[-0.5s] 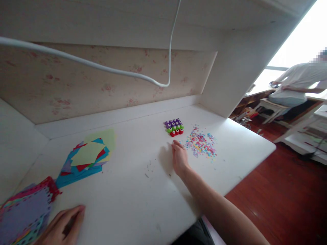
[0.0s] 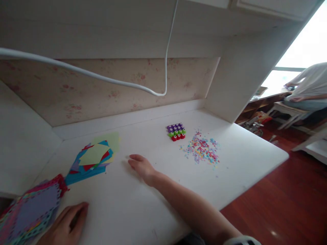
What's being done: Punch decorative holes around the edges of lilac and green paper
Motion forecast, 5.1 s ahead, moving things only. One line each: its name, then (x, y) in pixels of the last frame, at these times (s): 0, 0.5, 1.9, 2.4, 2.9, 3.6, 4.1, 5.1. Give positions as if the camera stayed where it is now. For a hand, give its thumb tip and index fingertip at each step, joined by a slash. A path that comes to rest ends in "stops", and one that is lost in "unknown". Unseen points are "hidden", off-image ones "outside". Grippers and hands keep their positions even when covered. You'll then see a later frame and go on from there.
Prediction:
set of purple, green and red craft punches: (176, 132) (176, 132) (176, 132) (174, 131) (157, 132) (143, 129) stops
right hand: (129, 161)/(129, 157) (173, 148)/(172, 146) (180, 127)/(178, 125) unknown

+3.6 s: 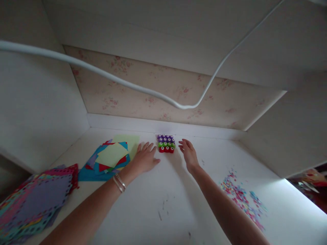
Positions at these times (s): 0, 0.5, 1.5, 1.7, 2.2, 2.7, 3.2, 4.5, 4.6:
left hand: (159, 160)/(157, 148) (150, 208)/(153, 197) stops
right hand: (185, 141)/(182, 140) (162, 207)/(166, 232) (166, 206)/(168, 225) (164, 211)/(169, 230) (161, 220)/(169, 239) (165, 211)/(160, 216) (182, 189)/(175, 182) (207, 161)/(203, 162) (205, 161)/(203, 163)

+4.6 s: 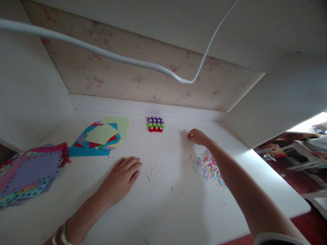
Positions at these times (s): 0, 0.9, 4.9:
right hand: (190, 138)/(188, 139) (196, 131)/(195, 134) (141, 179)/(140, 186)

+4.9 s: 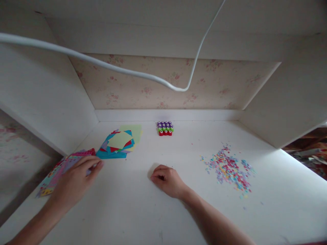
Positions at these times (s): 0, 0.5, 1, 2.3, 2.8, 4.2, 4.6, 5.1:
light green paper square: (120, 140) (120, 137) (135, 139) (165, 173) stops
right hand: (153, 178)/(153, 184) (153, 178)/(152, 184) (159, 165)/(159, 172) (167, 155)/(173, 166) (169, 152)/(174, 167) (163, 158)/(171, 169) stops

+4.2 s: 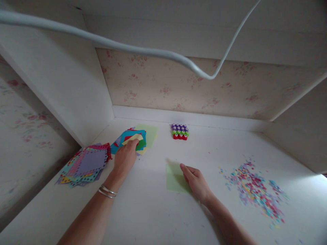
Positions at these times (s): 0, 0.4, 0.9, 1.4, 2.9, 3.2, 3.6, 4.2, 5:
left hand: (132, 148)/(137, 142) (141, 149)/(137, 142) (137, 145)/(137, 143) (139, 146)/(137, 143) (134, 148)/(138, 141) (134, 147)/(134, 140) (136, 147)/(138, 142) (131, 150)/(138, 137) (136, 145)/(135, 138)
right hand: (181, 164)/(188, 178) (180, 165)/(187, 178) (180, 165)/(187, 179) (175, 163)/(181, 177) (141, 143)/(144, 136) (141, 142)/(144, 136) (141, 142)/(144, 136) (143, 144)/(144, 136) (142, 136)/(141, 135)

